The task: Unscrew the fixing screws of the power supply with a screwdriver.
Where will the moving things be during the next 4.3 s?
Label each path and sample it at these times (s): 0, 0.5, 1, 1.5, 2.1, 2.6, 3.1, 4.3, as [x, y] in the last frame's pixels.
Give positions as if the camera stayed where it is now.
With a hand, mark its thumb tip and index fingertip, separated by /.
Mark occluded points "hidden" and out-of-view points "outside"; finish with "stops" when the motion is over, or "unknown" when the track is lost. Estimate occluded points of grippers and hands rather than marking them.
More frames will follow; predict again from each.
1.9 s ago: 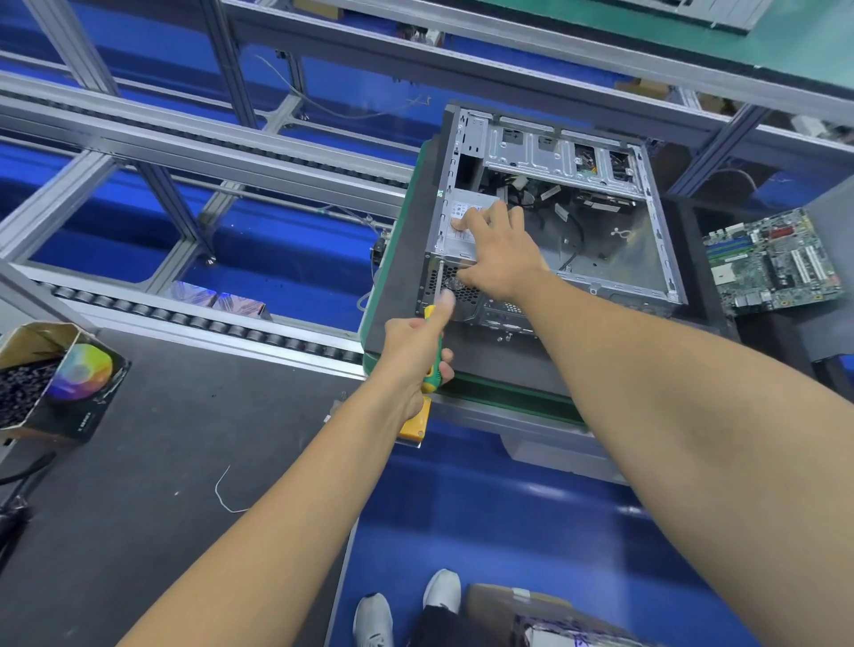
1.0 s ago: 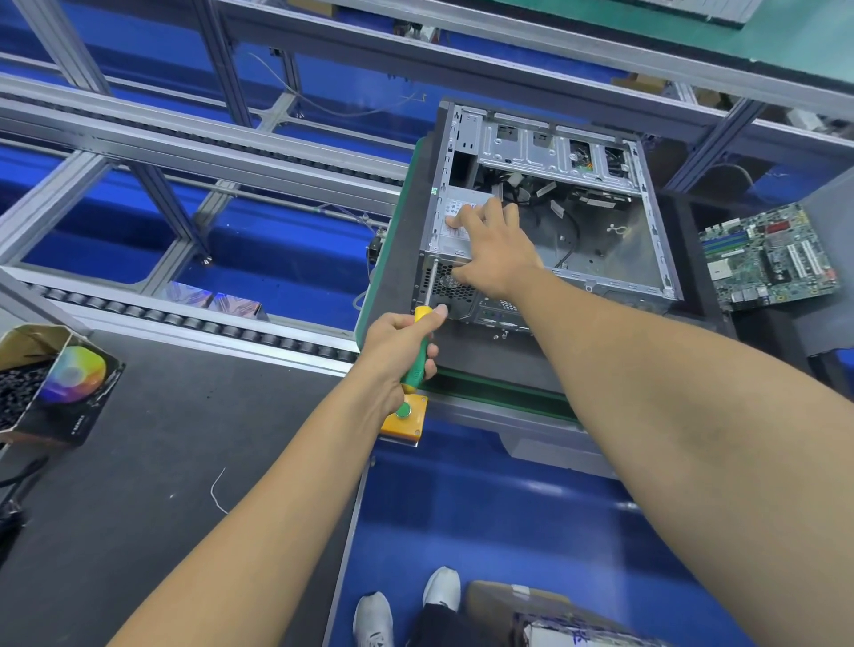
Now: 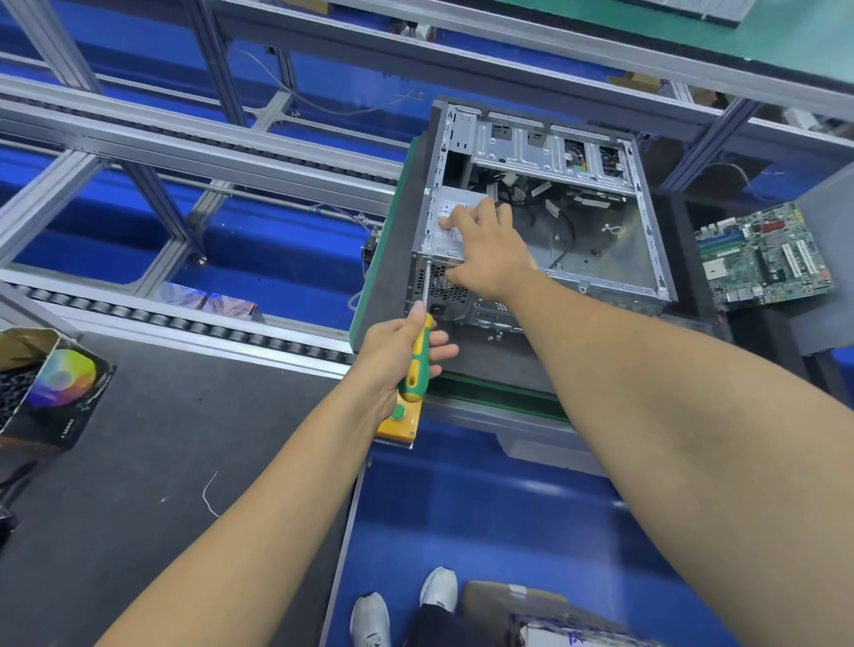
green and yellow screwdriver: [420, 345] [411, 344] [417, 338] [419, 342] [404, 382] [400, 358] [396, 342] [428, 327]
left hand: [424, 302]/[434, 325] [430, 303]/[408, 312] [438, 280]/[422, 285] [436, 262]/[440, 274] [443, 286]/[442, 302] [482, 336]/[468, 332] [478, 339]/[474, 327] [471, 336]/[474, 332]

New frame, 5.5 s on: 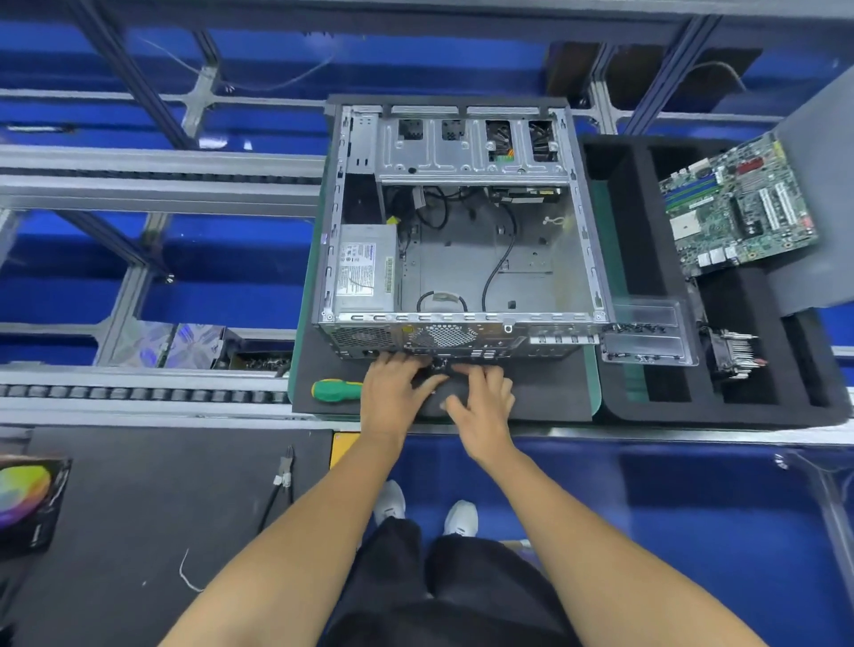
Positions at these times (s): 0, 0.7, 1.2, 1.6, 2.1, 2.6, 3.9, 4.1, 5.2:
bunch of small screws: [439, 368] hidden hidden hidden hidden [471, 378] [617, 336] [618, 327] hidden
left hand: [439, 376]/[422, 368] [443, 381]/[436, 384] [438, 376]/[429, 372] [431, 378]/[426, 376] [434, 387]/[428, 380] [429, 378]/[432, 370] [410, 389]/[417, 384] [415, 390]/[432, 382] [445, 376]/[433, 375]
right hand: [446, 396]/[454, 368] [451, 379]/[451, 376] [452, 389]/[453, 370] [457, 383]/[446, 370] [452, 394]/[454, 377] [468, 382]/[458, 372] [621, 348]/[619, 333] [631, 326]/[615, 319] [637, 281]/[630, 287]

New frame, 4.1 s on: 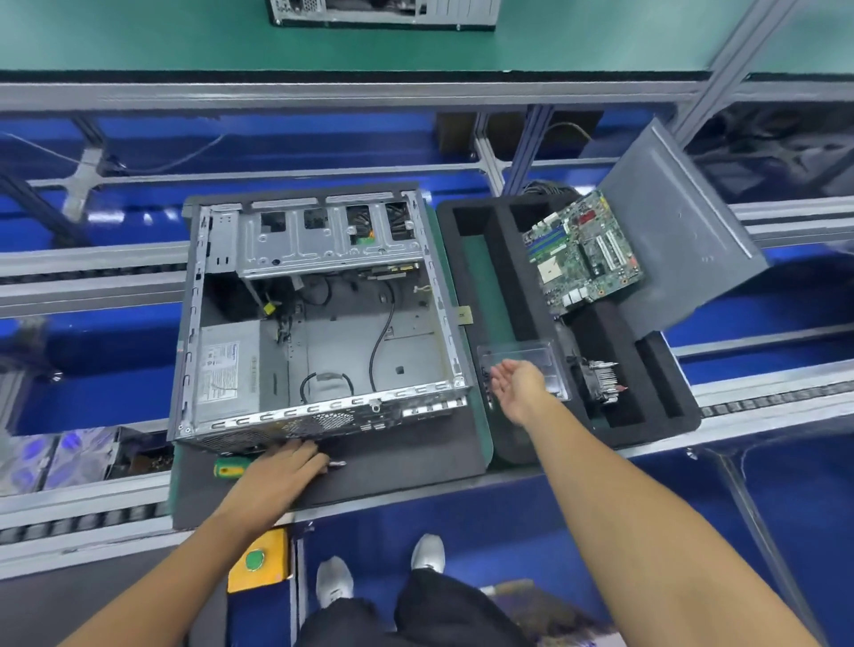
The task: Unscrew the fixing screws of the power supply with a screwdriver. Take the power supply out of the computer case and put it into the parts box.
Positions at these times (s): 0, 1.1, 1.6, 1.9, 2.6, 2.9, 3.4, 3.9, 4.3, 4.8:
green and yellow screwdriver: [244, 467] [235, 489] [253, 488] [260, 494] hidden hidden hidden [466, 405] stops
bunch of small screws: [500, 375] hidden hidden hidden [519, 375] hidden hidden hidden [524, 370] [524, 370]
left hand: [307, 479]/[323, 467] [332, 461]/[325, 458] [349, 463]/[342, 458] [319, 487]/[349, 452] [514, 395]/[516, 389] [547, 349]/[532, 358] [474, 342]/[463, 302] [471, 334]/[472, 318] [360, 280]/[357, 268] [291, 318]/[286, 299]
right hand: [507, 375]/[496, 369] [501, 336]/[501, 339] [524, 334]/[531, 324] [513, 356]/[504, 356] [522, 380]/[493, 375] [526, 369]/[506, 358] [510, 339]/[506, 344] [506, 314]/[495, 315] [428, 308]/[441, 286] [296, 378]/[314, 399]

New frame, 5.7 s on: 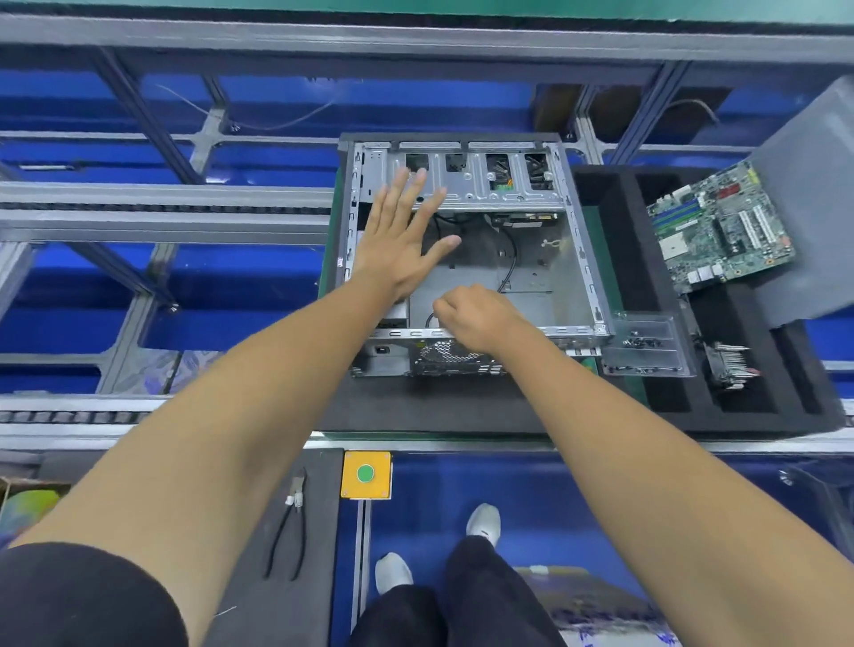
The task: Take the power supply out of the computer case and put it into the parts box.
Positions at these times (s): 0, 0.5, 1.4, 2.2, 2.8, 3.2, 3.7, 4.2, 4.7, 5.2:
grey power supply with cables: [384, 302] [384, 273] [384, 274] [406, 262] [403, 254] [423, 259] [434, 259] [425, 251] [437, 203] [447, 144]
left hand: [453, 233]/[438, 186] [461, 236]/[440, 191] [450, 236]/[437, 192] [486, 239]/[465, 189] [471, 216]/[456, 190] [431, 237]/[411, 214] [454, 258]/[388, 197] [456, 172]/[353, 139] [400, 136]/[408, 195] [352, 70]/[409, 112]
right hand: [446, 303]/[459, 329] [444, 305]/[456, 326] [445, 305]/[454, 326] [446, 301]/[459, 322] [434, 297]/[440, 279] [437, 298]/[441, 261] [453, 306]/[451, 269] [500, 260]/[494, 249] [509, 186]/[474, 196] [533, 93]/[493, 110]

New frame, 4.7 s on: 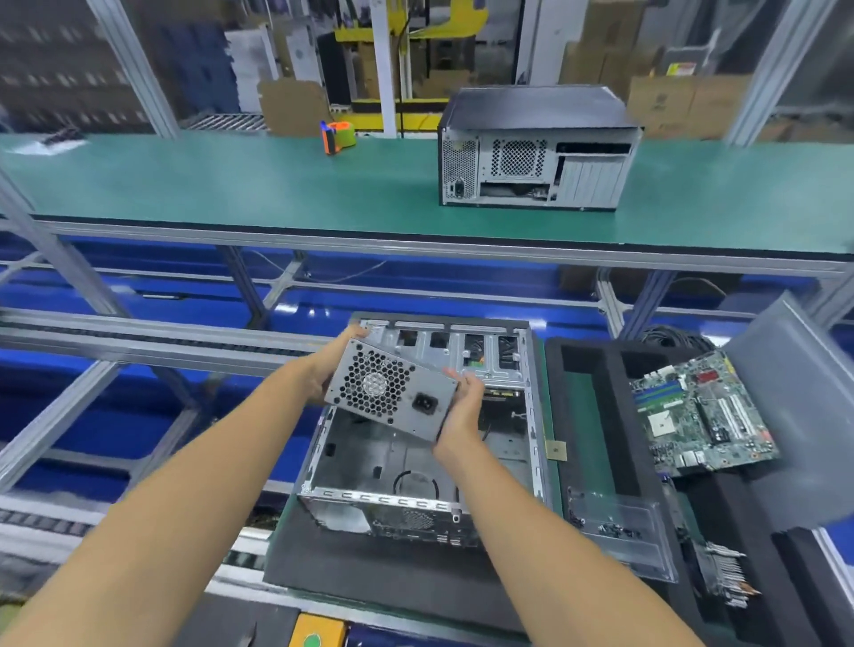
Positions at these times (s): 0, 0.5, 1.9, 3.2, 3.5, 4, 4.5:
grey power supply with cables: [392, 388] [409, 350] [399, 265] [429, 237] [417, 246] [379, 263] [368, 274]
left hand: [376, 333]/[377, 375] [342, 293]/[389, 313] [338, 257]/[378, 264] [366, 220]/[412, 232] [362, 229]/[407, 242] [330, 245]/[370, 258] [327, 257]/[360, 271]
right hand: [461, 374]/[435, 378] [478, 308]/[448, 318] [461, 352]/[446, 359] [438, 325]/[432, 342] [440, 382]/[464, 379] [424, 388]/[411, 382] [441, 395]/[419, 400]

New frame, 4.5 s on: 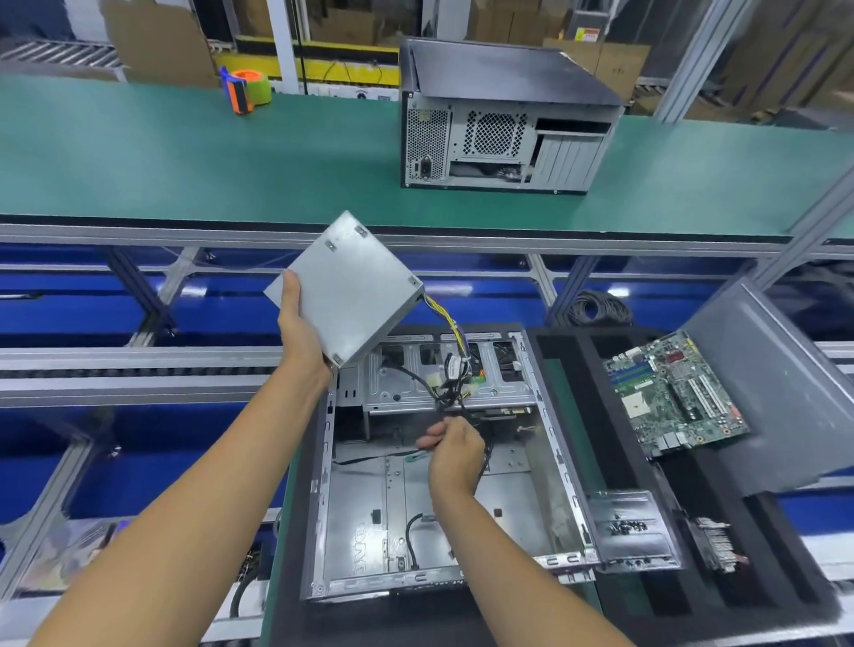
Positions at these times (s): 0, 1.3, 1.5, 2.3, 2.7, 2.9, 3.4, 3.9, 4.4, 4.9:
grey power supply with cables: [347, 288] [360, 322] [364, 320] [376, 325] [387, 338] [392, 344] [394, 348] stops
left hand: [295, 273]/[337, 285] [324, 280]/[309, 310] [331, 277]/[312, 303] [336, 290]/[318, 328] [351, 322]/[329, 352] [358, 335]/[335, 364] [359, 327]/[331, 355] [424, 416]/[415, 421] [439, 413]/[425, 418] [434, 430]/[423, 440]
right hand: [452, 426]/[428, 436] [463, 372]/[464, 375] [471, 375]/[463, 375] [470, 395]/[480, 372] [486, 392]/[495, 353] [489, 385]/[494, 352] [464, 361]/[486, 347] [461, 357]/[480, 350] [461, 365]/[478, 360] [454, 373]/[478, 371]

